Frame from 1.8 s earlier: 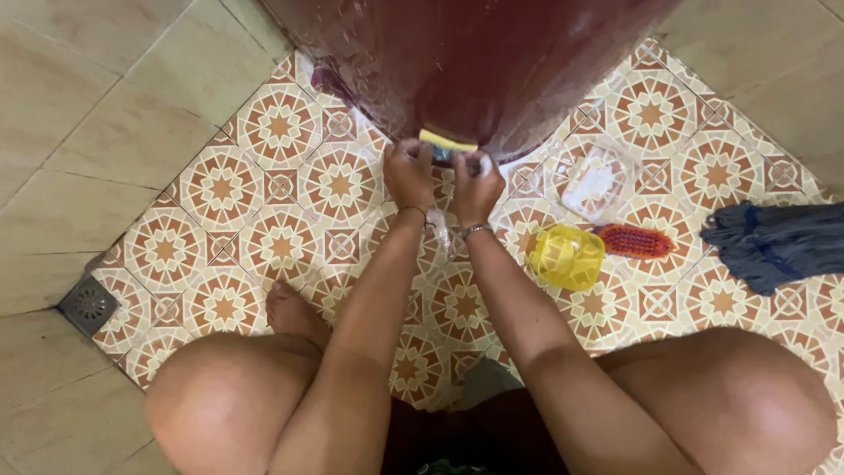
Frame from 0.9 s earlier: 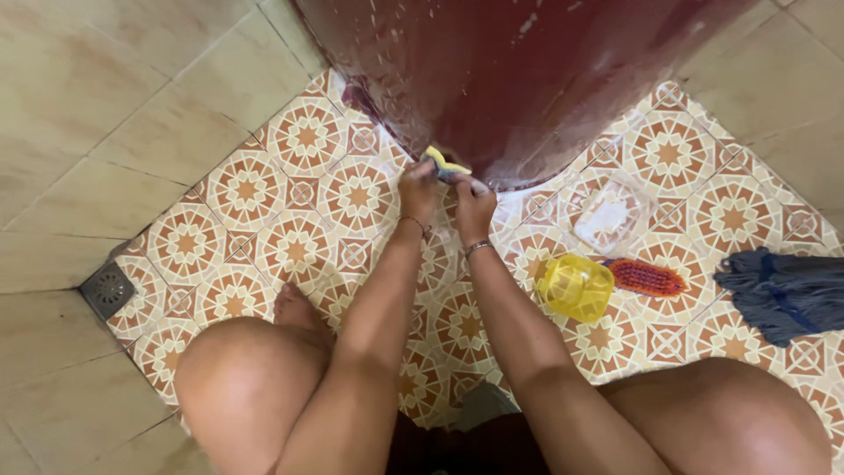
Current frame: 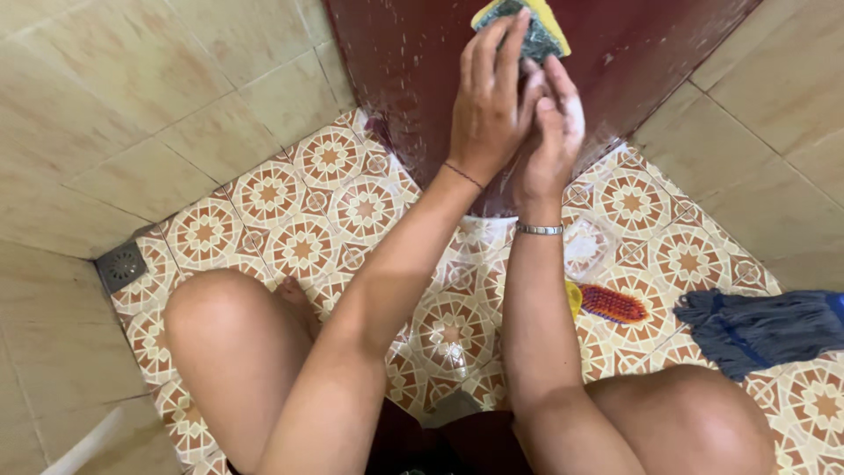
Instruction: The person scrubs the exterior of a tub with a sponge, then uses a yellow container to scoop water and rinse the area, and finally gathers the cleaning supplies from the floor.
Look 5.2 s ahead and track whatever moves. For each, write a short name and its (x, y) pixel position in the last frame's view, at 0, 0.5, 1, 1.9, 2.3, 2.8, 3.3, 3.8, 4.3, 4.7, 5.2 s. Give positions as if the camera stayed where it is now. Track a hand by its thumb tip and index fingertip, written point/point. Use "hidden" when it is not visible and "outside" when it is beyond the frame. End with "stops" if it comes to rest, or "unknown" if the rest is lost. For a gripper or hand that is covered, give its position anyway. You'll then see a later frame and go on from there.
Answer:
yellow and green sponge: (525, 29) (412, 19) outside (398, 114) (406, 158) (419, 191) (390, 153) (422, 194) (496, 220) (499, 241) (511, 205)
left hand: (538, 68)/(521, 8) (420, 40)/(398, 13) outside (399, 114)/(383, 98) (409, 166)/(399, 153) (423, 196)/(418, 187) (385, 162)/(389, 148) (419, 201)/(418, 189) (491, 221)/(494, 223) (448, 238)/(449, 233) (446, 234)/(449, 230)
right hand: (546, 100)/(553, 61) (537, 101)/(544, 82) (543, 97)/(544, 85) (447, 129)/(440, 126) (432, 133)/(425, 128) (432, 135)/(424, 131) (436, 148)/(428, 145) (452, 176)/(444, 173) (508, 229)/(511, 226) (500, 238)/(500, 241) (528, 203)/(514, 201)

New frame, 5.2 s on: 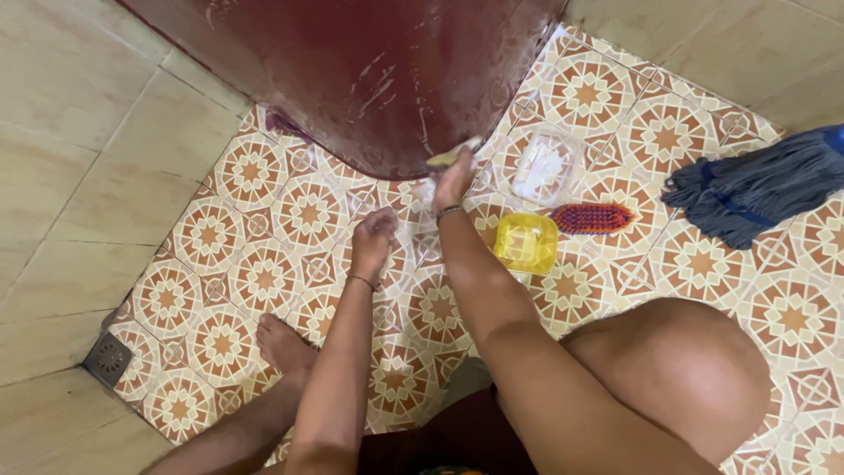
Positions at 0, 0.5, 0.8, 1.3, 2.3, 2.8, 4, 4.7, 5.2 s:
yellow and green sponge: (451, 156) (419, 95) (464, 115) (401, 124) (413, 155) (405, 181) outside (424, 110) (428, 163)
left hand: (390, 220)/(394, 213) (379, 193)/(382, 181) (384, 200)/(384, 191) (380, 189)/(381, 175) (381, 198)/(381, 188) (377, 224)/(377, 212) (376, 202)/(379, 187) (399, 204)/(401, 192) (379, 204)/(381, 193)
right hand: (467, 149)/(454, 150) (400, 113)/(440, 81) (467, 114)/(474, 110) (394, 136)/(414, 128) (413, 162)/(420, 157) (411, 182)/(411, 180) (470, 40)/outside (420, 120)/(440, 103) (428, 168)/(438, 162)

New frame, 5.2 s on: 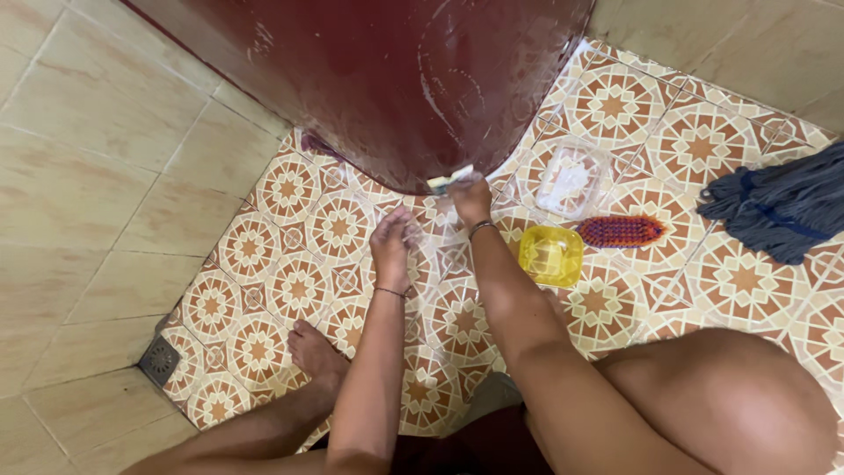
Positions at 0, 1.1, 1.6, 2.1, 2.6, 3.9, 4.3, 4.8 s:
yellow and green sponge: (451, 181) (529, 103) (546, 38) (513, 63) (386, 51) (541, 87) outside (525, 113)
left hand: (402, 220)/(404, 209) (463, 197)/(469, 192) (471, 196)/(478, 190) (475, 181)/(480, 175) (405, 162)/(414, 145) (507, 145)/(514, 141) (522, 131)/(527, 126) (516, 100)/(523, 89)
right hand: (451, 185)/(461, 180) (522, 110)/(533, 101) (547, 49)/(559, 30) (515, 70)/(528, 56) (380, 65)/(406, 30) (540, 89)/(549, 78) outside (522, 118)/(531, 100)

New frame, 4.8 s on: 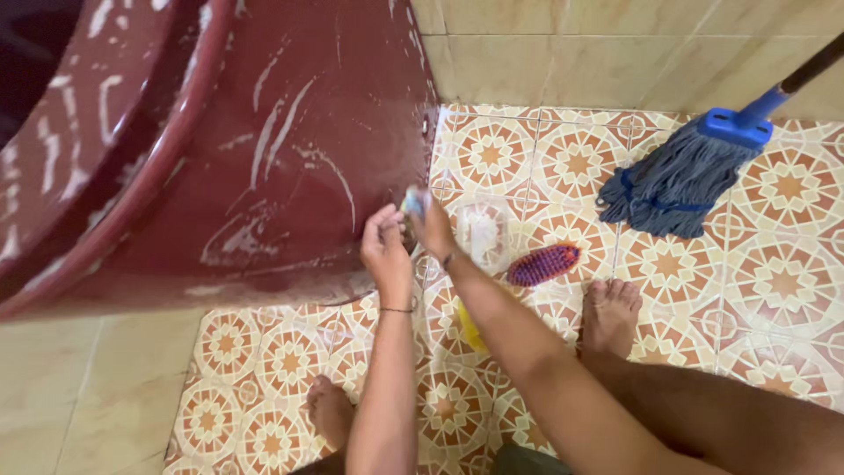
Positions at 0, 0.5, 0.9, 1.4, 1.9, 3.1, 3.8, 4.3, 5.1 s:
yellow and green sponge: (414, 203) (306, 75) (380, 9) (417, 211) (299, 118) (477, 233) hidden hidden hidden
yellow plastic water scoop: (471, 326) (471, 326) (471, 326) (471, 326) (471, 326) (471, 326) (495, 227) outside (169, 75)
left hand: (388, 218)/(392, 205) (301, 126)/(291, 87) (349, 104)/(339, 61) (367, 126)/(361, 92) (284, 246)/(287, 214) (435, 314)/(433, 294) (453, 251)/(452, 248) (382, 146)/(396, 134) outside
right hand: (413, 209)/(414, 190) (321, 120)/(312, 76) (385, 23)/outside (416, 216)/(420, 203) (294, 148)/(288, 111) (480, 254)/(487, 235) (532, 193)/(535, 191) outside (220, 51)/(224, 9)

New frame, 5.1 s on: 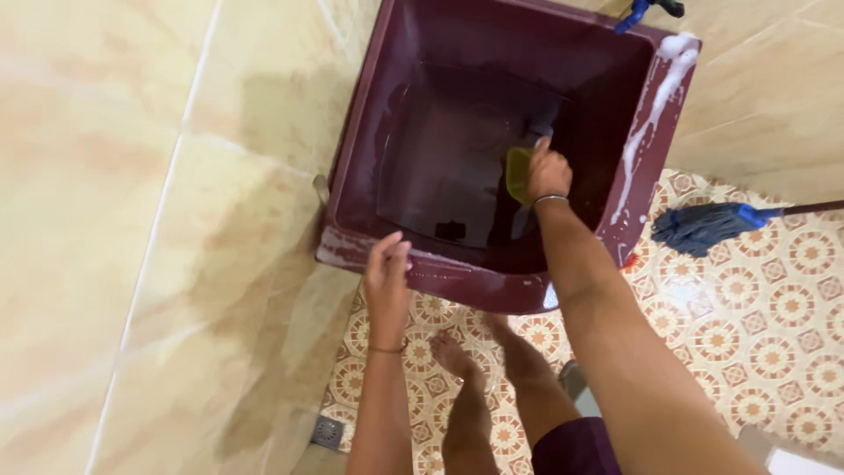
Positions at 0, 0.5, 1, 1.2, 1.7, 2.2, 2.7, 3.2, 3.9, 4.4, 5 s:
yellow plastic water scoop: (524, 174) (452, 154) (597, 97) (613, 98) (651, 64) (663, 80) (696, 96) (733, 105) (539, 214) (506, 161) (512, 148)
left hand: (402, 248)/(403, 234) (432, 184)/(433, 175) (601, 99)/(564, 88) (604, 101)/(572, 68) (645, 73)/(623, 15) (656, 101)/(651, 28) (683, 122)/(692, 45) (711, 137)/(739, 54) (528, 220)/(506, 182) (497, 169)/(480, 128) (507, 154)/(492, 147)
right hand: (542, 160)/(549, 137) (479, 158)/(481, 153) (620, 122)/(630, 120) (661, 140)/(669, 139) (687, 74)/(696, 73) (673, 143)/(701, 134) (688, 126)/(668, 128) (689, 131)/(669, 131) (693, 291)/(683, 289) outside/(835, 452) (718, 211)/(708, 210)

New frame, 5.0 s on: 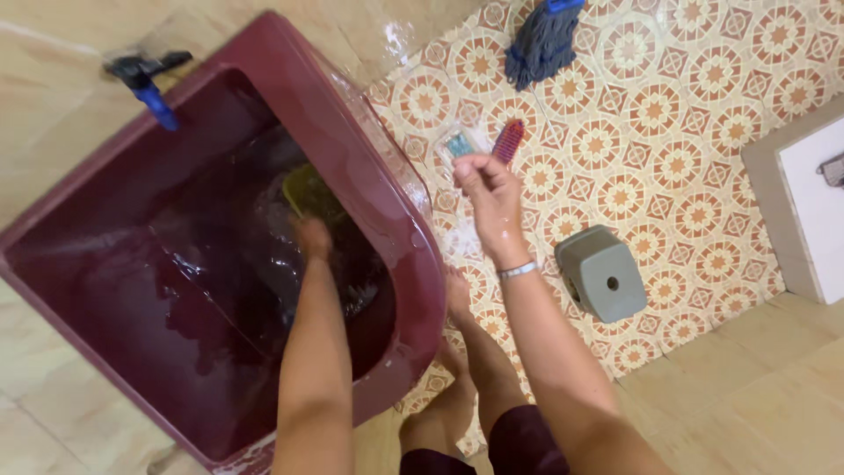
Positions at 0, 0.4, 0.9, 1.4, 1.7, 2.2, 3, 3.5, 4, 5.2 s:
yellow plastic water scoop: (311, 195) (320, 237) (369, 313) (281, 164) (248, 217) (290, 230) (211, 421) (248, 462) (368, 364) (287, 237)
left hand: (309, 212)/(296, 213) (309, 270)/(284, 242) (364, 341)/(305, 312) (278, 204)/(207, 169) (249, 239)/(250, 210) (253, 314)/(233, 301) outside (300, 450)/(269, 452) (419, 357)/(388, 339) (287, 309)/(296, 316)
right hand: (460, 166)/(455, 166) (428, 223)/(435, 199) (434, 322)/(459, 285) (336, 106)/(336, 87) (268, 217)/(245, 169) (313, 252)/(291, 215) (231, 405)/(188, 385) (283, 448)/(230, 432) (414, 363)/(372, 346) (306, 260)/(275, 220)

